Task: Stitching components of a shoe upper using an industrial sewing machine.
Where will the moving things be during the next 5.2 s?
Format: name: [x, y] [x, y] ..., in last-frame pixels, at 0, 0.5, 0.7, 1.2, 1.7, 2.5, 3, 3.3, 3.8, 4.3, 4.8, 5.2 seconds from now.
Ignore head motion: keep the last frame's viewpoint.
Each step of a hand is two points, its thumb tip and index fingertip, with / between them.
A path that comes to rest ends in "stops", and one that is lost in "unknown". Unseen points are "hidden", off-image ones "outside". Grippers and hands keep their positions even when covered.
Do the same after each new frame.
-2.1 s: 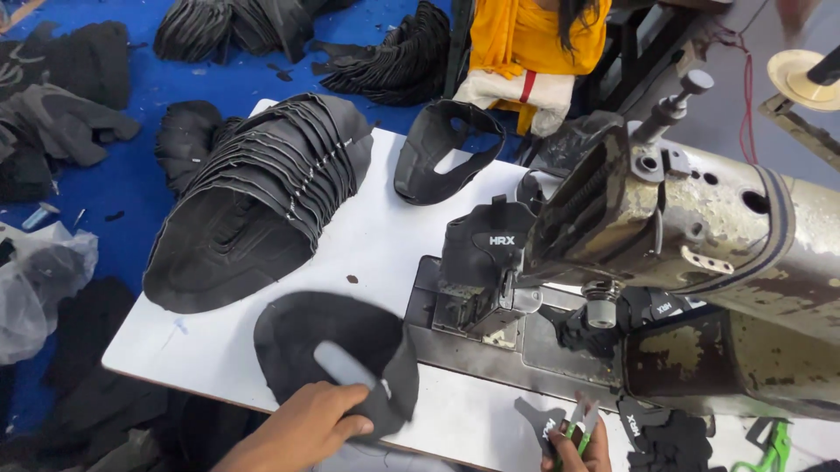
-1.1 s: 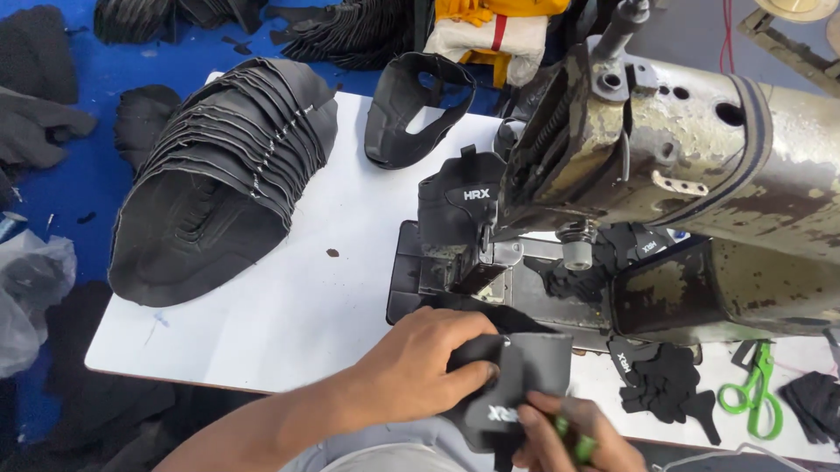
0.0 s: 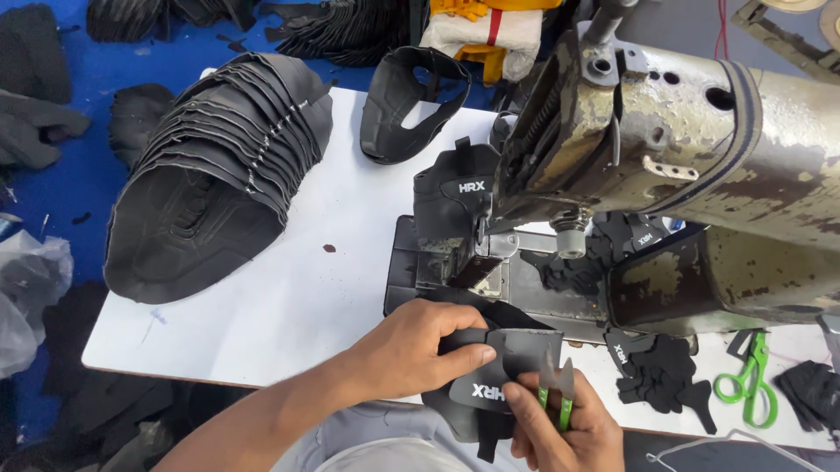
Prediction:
black shoe upper: [499, 357] [483, 362] [484, 364] [486, 369] [488, 367] [481, 321] [475, 300] [476, 300] [474, 286] [464, 282] [471, 281] [469, 273]
black HRX heel patch with pull tab: [492, 380] [480, 354] [481, 353] [487, 361] [490, 358] [480, 310] [473, 289] [475, 289] [471, 273] [463, 259] [465, 260] [461, 253]
green-handled thread snips: [555, 396] [553, 324] [555, 324] [557, 338] [561, 333] [542, 274] [536, 253] [536, 252] [533, 258] [530, 264] [538, 274] [536, 268]
left hand: [490, 354]/[482, 348] [481, 332]/[474, 319] [481, 332]/[471, 322] [487, 342]/[479, 322] [490, 339]/[483, 323] [473, 280]/[464, 281] [466, 259]/[462, 263] [463, 273]/[460, 258] [460, 261]/[462, 248] [450, 235]/[469, 216] [457, 257]/[448, 210] [464, 264]/[453, 216]
right hand: [513, 387]/[521, 387] [524, 326]/[525, 312] [523, 330]/[525, 317] [501, 361]/[540, 327] [502, 360]/[549, 335] [495, 308]/[531, 267] [485, 283]/[500, 245] [486, 281]/[501, 243] [490, 267]/[494, 242] [527, 276]/[487, 254] [548, 284]/[495, 262] [531, 277]/[504, 251]

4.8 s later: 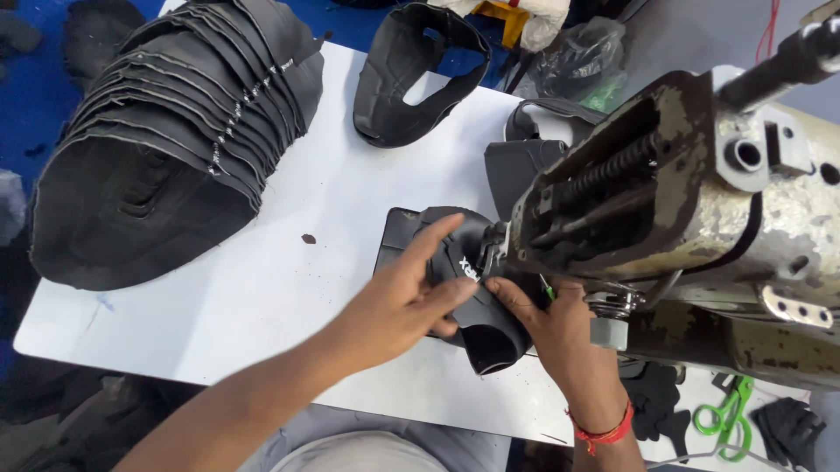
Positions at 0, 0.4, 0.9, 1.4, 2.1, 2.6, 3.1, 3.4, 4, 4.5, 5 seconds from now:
black shoe upper: [472, 288] [483, 281] [514, 280] [505, 270] [481, 282] [484, 288] [482, 291] [473, 321] [458, 369] stops
black HRX heel patch with pull tab: [469, 265] [467, 257] [476, 238] [469, 232] [465, 242] [465, 249] [461, 248] [468, 257] [483, 267] [483, 267] hidden
green-handled thread snips: [547, 290] [550, 289] [537, 295] [546, 306] [561, 322] [562, 320] [564, 313] [571, 317] [544, 309] [518, 301] [455, 235]
black shoe upper with HRX patch: [522, 168] [522, 168] [522, 168] [522, 168] [522, 168] [522, 168] [522, 168] [522, 168] [433, 200] [436, 149] [428, 143]
left hand: [470, 284]/[462, 217] [473, 284]/[466, 224] [473, 259]/[484, 202] [476, 255]/[471, 210] [468, 265]/[445, 220] [466, 280]/[438, 229] [444, 279]/[439, 244] [457, 232]/[445, 224] [429, 260]/[404, 234] [413, 223]/[410, 208] [394, 230]/[407, 214]
right hand: [557, 301]/[501, 270] [541, 296]/[517, 266] [512, 275]/[526, 271] [549, 261]/[524, 232] [528, 300]/[545, 282] [529, 300]/[534, 283] [531, 291]/[536, 278] [543, 293]/[550, 285] [604, 338]/[596, 324] [500, 309]/[526, 287] [442, 245]/[483, 256]

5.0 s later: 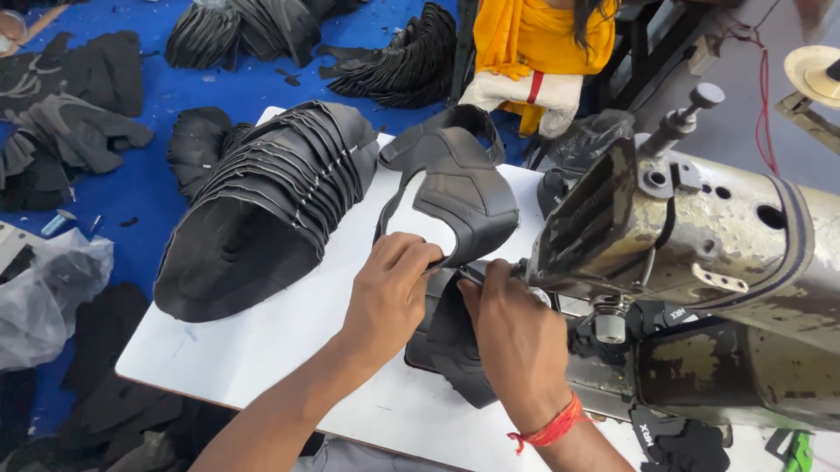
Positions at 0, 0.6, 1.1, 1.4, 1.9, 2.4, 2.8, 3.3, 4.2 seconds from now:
black shoe upper: [459, 341] [459, 341] [508, 362] [509, 350] [506, 353] [500, 352] [493, 351] stops
black HRX heel patch with pull tab: hidden hidden [508, 326] [507, 316] [505, 318] [502, 320] [502, 320] [496, 296] [496, 300]
green-handled thread snips: [475, 275] [483, 291] [594, 381] [598, 354] [604, 349] [587, 337] [573, 327] [570, 326] [555, 325]
black shoe upper with HRX patch: [453, 203] [461, 130] [483, 178] stops
left hand: [426, 269]/[436, 255] [398, 211]/[381, 166] [485, 373]/[499, 305] [503, 345]/[491, 302] [502, 334]/[475, 298] [497, 336]/[471, 297] [494, 338]/[474, 298] [488, 319]/[471, 295] [502, 323]/[486, 298]
right hand: [464, 284]/[499, 293] [461, 293]/[497, 289] [567, 378]/[564, 362] [577, 345]/[567, 324] [576, 340]/[569, 326] [576, 330]/[566, 315] [533, 331]/[527, 327] [528, 333]/[537, 341] [521, 320]/[532, 334]

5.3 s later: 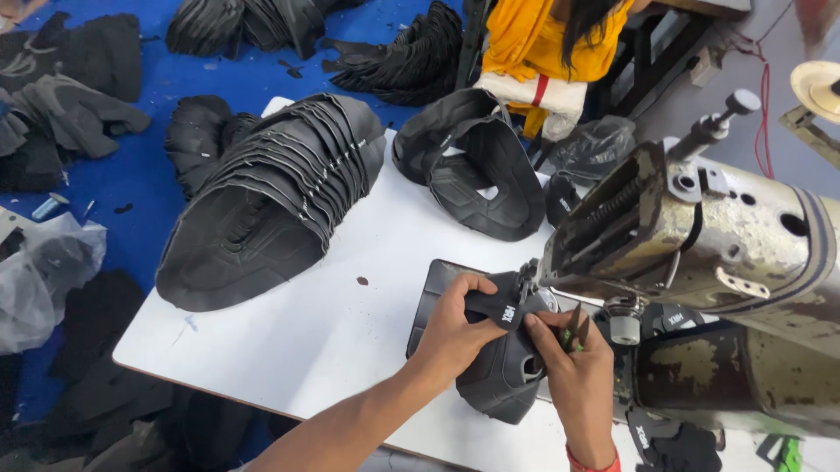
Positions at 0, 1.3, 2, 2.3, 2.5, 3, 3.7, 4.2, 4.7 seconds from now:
green-handled thread snips: [574, 332] [590, 328] [583, 325] [579, 325] [592, 343] [581, 327] [580, 325] [586, 361] [582, 323]
right hand: [534, 320]/[535, 320] [549, 323]/[545, 314] [541, 320]/[544, 315] [532, 322]/[546, 313] [545, 340]/[558, 321] [540, 325]/[546, 317] [533, 320]/[543, 317] [586, 314]/[565, 309] [537, 315]/[550, 304]

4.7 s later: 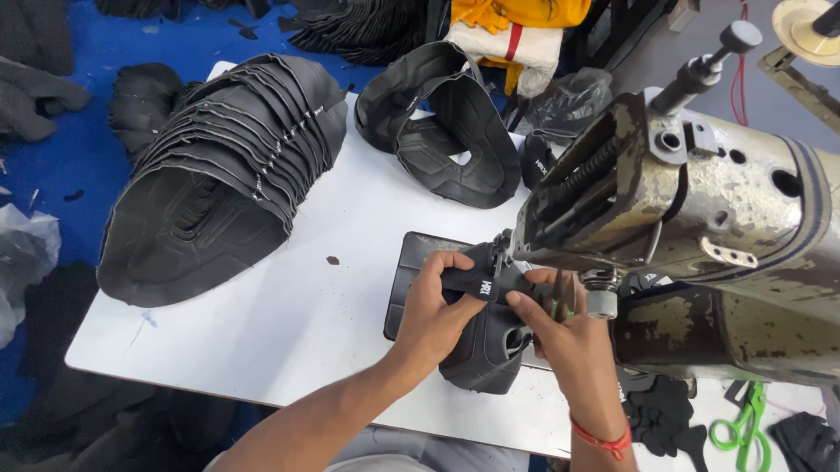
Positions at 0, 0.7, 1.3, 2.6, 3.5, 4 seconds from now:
black shoe upper: [482, 321] [475, 307] [473, 297] [473, 275] [478, 247] [473, 242]
black HRX heel patch with pull tab: [484, 281] [481, 282] [477, 273] [480, 259] [485, 237] [481, 226]
green-handled thread snips: [562, 299] [551, 291] [553, 285] [515, 363] [498, 333] [515, 311]
left hand: [489, 290]/[468, 268] [478, 285]/[478, 271] [477, 271]/[474, 258] [480, 283]/[472, 244] [484, 264]/[473, 212] [483, 260]/[467, 206]
right hand: [515, 295]/[528, 281] [505, 285]/[517, 266] [507, 274]/[519, 272] [479, 347]/[504, 309] [485, 320]/[503, 277] [503, 296]/[509, 260]

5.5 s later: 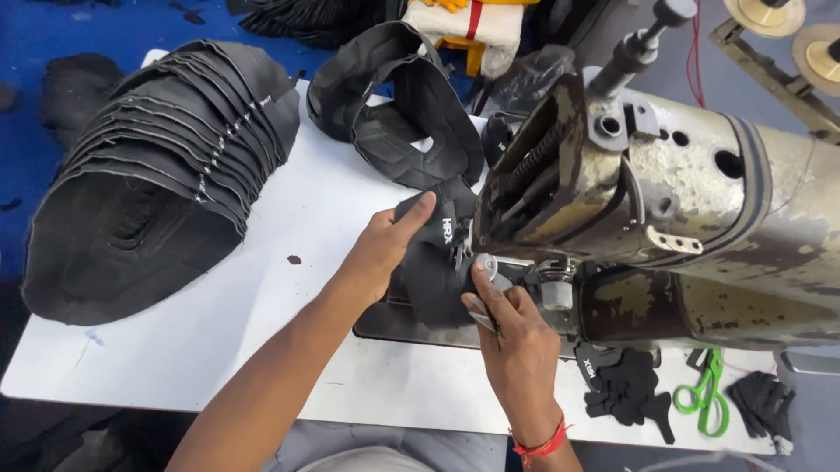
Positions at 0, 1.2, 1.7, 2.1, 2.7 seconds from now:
black shoe upper: [437, 256] [436, 286] [449, 275] [452, 267] [446, 251]
black HRX heel patch with pull tab: [446, 229] [443, 273] [443, 273] [444, 261] [459, 225]
green-handled thread snips: [483, 316] [484, 346] [498, 310] [504, 296] [491, 301]
left hand: [427, 196]/[431, 227] [431, 296]/[446, 247] [441, 294]/[444, 248] [443, 281]/[444, 227] [458, 244]/[499, 207]
right hand: [474, 305]/[479, 261] [484, 326]/[470, 290] [498, 292]/[481, 263] [495, 276]/[485, 252] [503, 277]/[498, 256]

